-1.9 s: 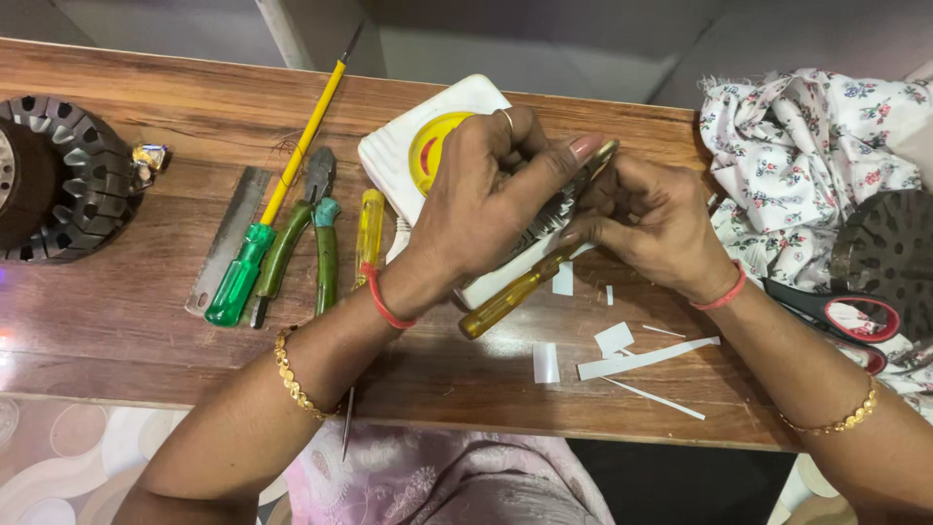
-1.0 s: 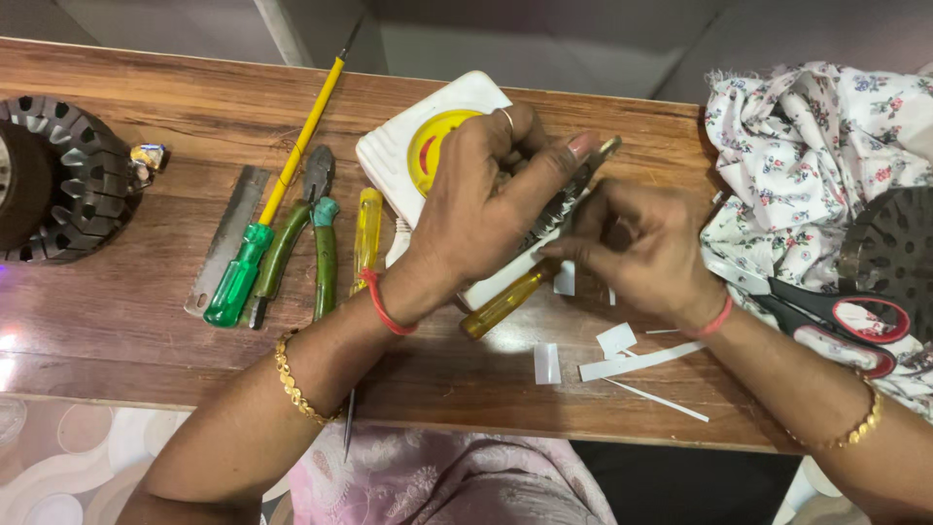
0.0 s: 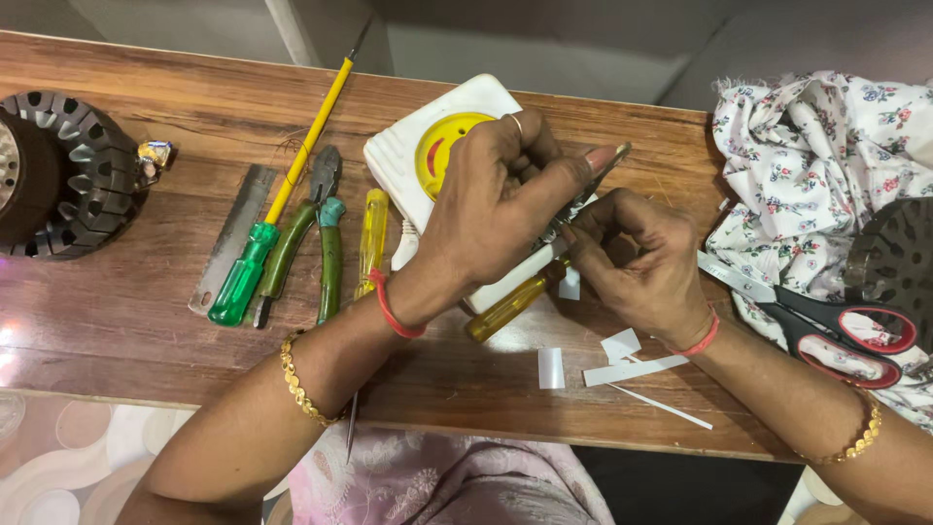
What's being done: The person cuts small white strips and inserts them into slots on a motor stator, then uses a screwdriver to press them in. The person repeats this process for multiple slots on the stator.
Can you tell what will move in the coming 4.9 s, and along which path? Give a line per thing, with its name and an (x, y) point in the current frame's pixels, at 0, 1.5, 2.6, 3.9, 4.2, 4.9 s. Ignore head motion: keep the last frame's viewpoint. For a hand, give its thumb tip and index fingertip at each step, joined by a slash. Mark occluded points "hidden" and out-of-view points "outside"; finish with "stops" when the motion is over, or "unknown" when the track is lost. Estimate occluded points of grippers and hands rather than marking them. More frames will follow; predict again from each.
dark metal motor stator with mounting lugs: (569, 209) (547, 207) (547, 155) (602, 185) (601, 177) (588, 190)
amber-handled flat screwdriver: (534, 287) (534, 287) (687, 302) (675, 264) (837, 416) (846, 381)
left hand: (602, 159)/(547, 194) (575, 167)/(556, 160) (527, 90)/(546, 110) (618, 172)/(614, 167) (627, 183)/(624, 162) (606, 166)/(614, 151)
right hand: (572, 239)/(584, 242) (625, 245)/(635, 217) (655, 248)/(647, 231) (709, 328)/(687, 277) (673, 319)/(660, 268) (677, 333)/(659, 256)

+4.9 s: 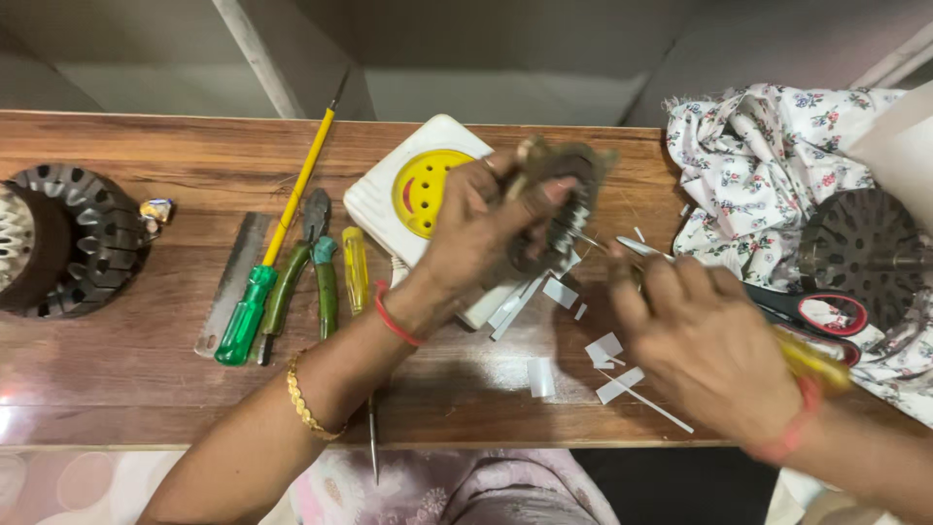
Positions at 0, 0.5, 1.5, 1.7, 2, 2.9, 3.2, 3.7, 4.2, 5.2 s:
dark metal motor stator with mounting lugs: (551, 209) (621, 198) (625, 197) (625, 202) (623, 203) (624, 216) (615, 188) (615, 202) (599, 193) (611, 187)
amber-handled flat screwdriver: (799, 357) (655, 259) (768, 354) (768, 351) (804, 359) (826, 381) (786, 351) (638, 261) (674, 268) (763, 379)
left hand: (563, 187)/(571, 173) (647, 181)/(634, 168) (633, 198)/(616, 176) (641, 197)/(623, 175) (636, 197)/(616, 178) (637, 203)/(613, 195) (633, 181)/(626, 163) (630, 194)/(627, 174) (617, 169)/(604, 169) (625, 174)/(588, 185)
right hand: (650, 329)/(625, 261) (691, 295)/(681, 272) (649, 289)/(654, 251) (653, 293)/(654, 247) (679, 305)/(655, 254) (685, 326)/(663, 266) (667, 298)/(649, 260) (668, 302)/(656, 272) (709, 315)/(706, 284) (636, 307)/(636, 245)

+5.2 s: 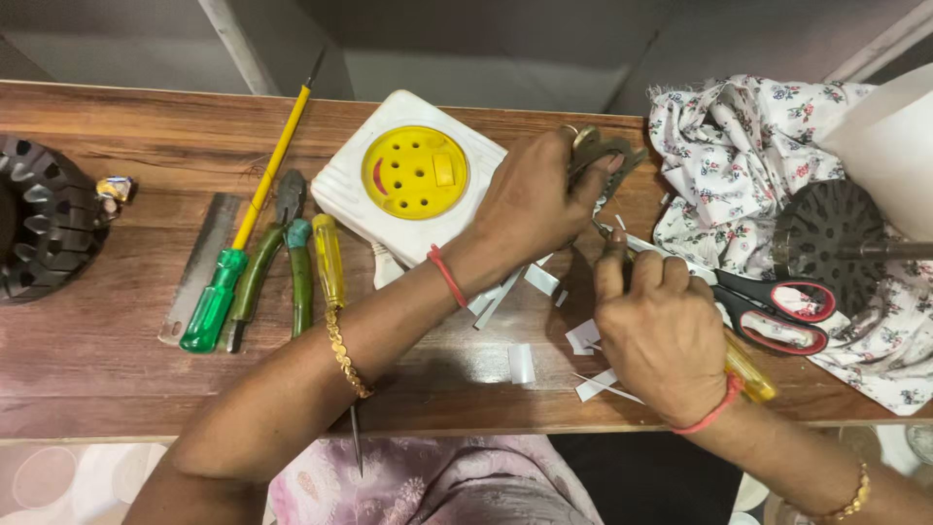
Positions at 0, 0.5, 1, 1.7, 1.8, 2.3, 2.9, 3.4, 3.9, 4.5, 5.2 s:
dark metal motor stator with mounting lugs: (598, 175) (594, 175) (583, 177) (588, 181) (596, 175) (583, 182) (578, 186) (574, 189) (570, 216) (572, 211) (536, 156)
amber-handled flat screwdriver: (741, 367) (784, 357) (867, 405) (777, 383) (764, 363) (598, 239) (648, 282) (775, 384) (659, 274) (783, 274) (616, 281)
left hand: (612, 162)/(574, 172) (610, 159)/(582, 159) (598, 157)/(590, 154) (601, 173)/(589, 170) (615, 174)/(595, 166) (596, 181)/(585, 171) (594, 174)/(585, 161) (596, 191)/(572, 183) (584, 200)/(579, 174) (571, 202)/(565, 175) (520, 140)/(521, 80)
right hand: (619, 296)/(621, 234) (646, 300)/(630, 239) (685, 323)/(671, 281) (641, 307)/(622, 253) (629, 293)/(615, 250) (630, 268)/(621, 251) (669, 318)/(657, 285) (634, 304)/(619, 262) (655, 287)/(643, 263) (754, 282)/(752, 254) (595, 203)/(578, 122)

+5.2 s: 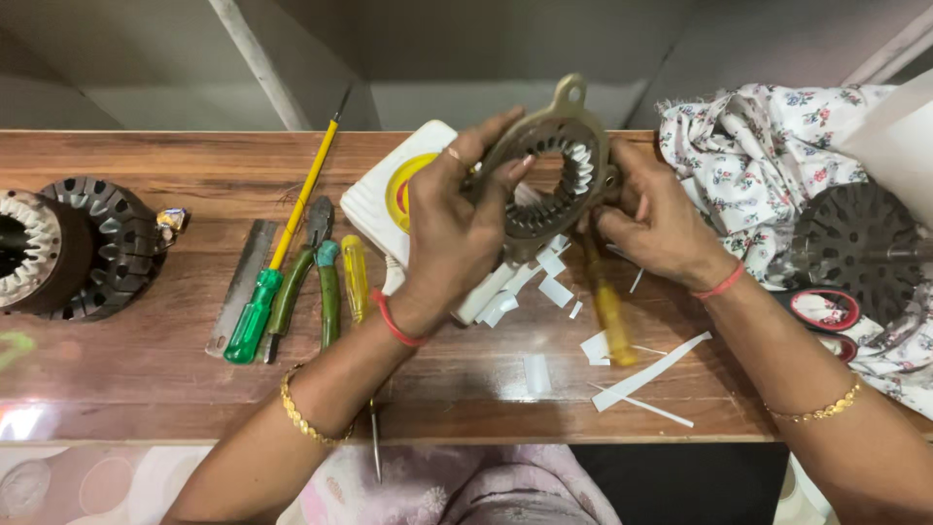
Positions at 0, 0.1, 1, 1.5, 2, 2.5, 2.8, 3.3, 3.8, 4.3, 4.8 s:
dark metal motor stator with mounting lugs: (542, 175) (542, 178) (508, 191) (501, 226) (498, 231) (500, 231) (500, 231) (500, 231) (474, 213) (475, 200) (479, 201)
white and yellow extension box: (408, 200) (408, 200) (408, 200) (408, 200) (408, 200) (408, 200) (408, 200) (408, 200) (432, 194) stops
pile of small white paper pieces: (522, 286) (522, 286) (522, 286) (522, 286) (522, 286) (522, 286) (522, 286) (522, 286) (522, 286) (493, 295) (484, 304)
left hand: (521, 162)/(519, 109) (522, 173)/(521, 125) (498, 209)/(474, 158) (499, 233)/(488, 194) (495, 244)/(470, 183) (584, 397)/(599, 381) (589, 415)/(611, 397) (486, 359)/(431, 224) (409, 294)/(432, 175) (440, 273)/(425, 173) (446, 276)/(426, 173)
right hand: (600, 217)/(579, 142) (595, 205)/(583, 141) (578, 210)/(565, 161) (568, 219)/(552, 170) (574, 215)/(564, 154) (648, 227)/(638, 211) (574, 285)/(564, 268) (568, 247)/(582, 230) (541, 209)/(551, 208) (523, 296)/(506, 255) (531, 354)/(503, 320)

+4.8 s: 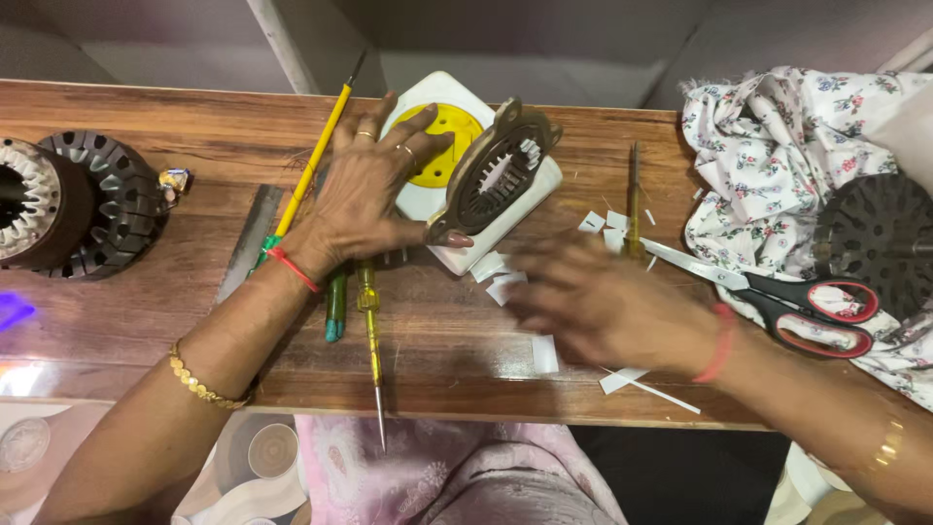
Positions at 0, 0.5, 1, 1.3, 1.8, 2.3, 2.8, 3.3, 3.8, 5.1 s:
dark metal motor stator with mounting lugs: (496, 174) (536, 203) (544, 199) stops
white and yellow extension box: (445, 163) (482, 181) stops
pile of small white paper pieces: (503, 277) (631, 285) stops
left hand: (458, 249)/(441, 142) (492, 275)/(478, 160) (487, 307)/(460, 175) (587, 349)/(592, 309) (638, 287)/(625, 250) (625, 264)/(635, 234) (631, 262)/(624, 265) (620, 263)/(632, 264) (615, 259)/(622, 261) (621, 264)/(618, 265)
right hand: (542, 333)/(515, 297) (656, 262)/(641, 252) (625, 273)/(617, 230) (615, 268)/(627, 241) (650, 267)/(638, 240) (640, 277)/(646, 269) (641, 268)/(640, 264) (651, 265)/(646, 262) (638, 259)/(638, 254) (639, 275)/(637, 265)

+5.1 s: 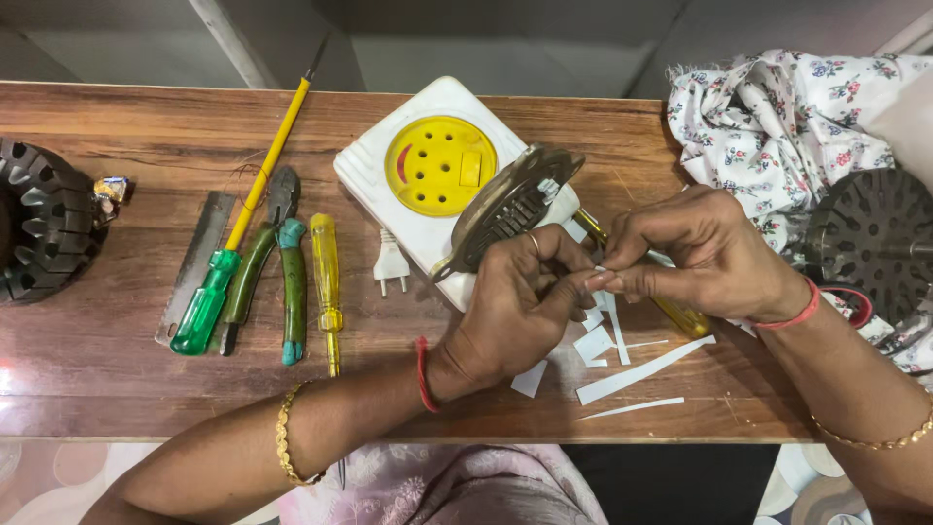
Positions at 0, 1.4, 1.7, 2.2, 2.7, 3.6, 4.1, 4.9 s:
small white insulation strip: (601, 270) (613, 273) (608, 273) (602, 269) (578, 271) hidden hidden hidden
black and red scissors: (840, 306) (840, 306) (840, 306) (840, 306) (840, 306) (840, 306) (840, 306) (752, 306)
left hand: (595, 277)/(592, 279) (594, 274)/(590, 266) (581, 277)/(591, 267) (582, 271)/(593, 263) (572, 268)/(567, 265) (583, 310)/(579, 302) (567, 292)/(574, 276) (536, 355)/(536, 329)
right hand: (615, 290)/(613, 279) (620, 302)/(619, 286) (632, 282)/(625, 276) (614, 284)/(619, 280) (592, 285)/(609, 285) (555, 234)/(579, 199) (629, 189)/(623, 177) (679, 225)/(668, 204)

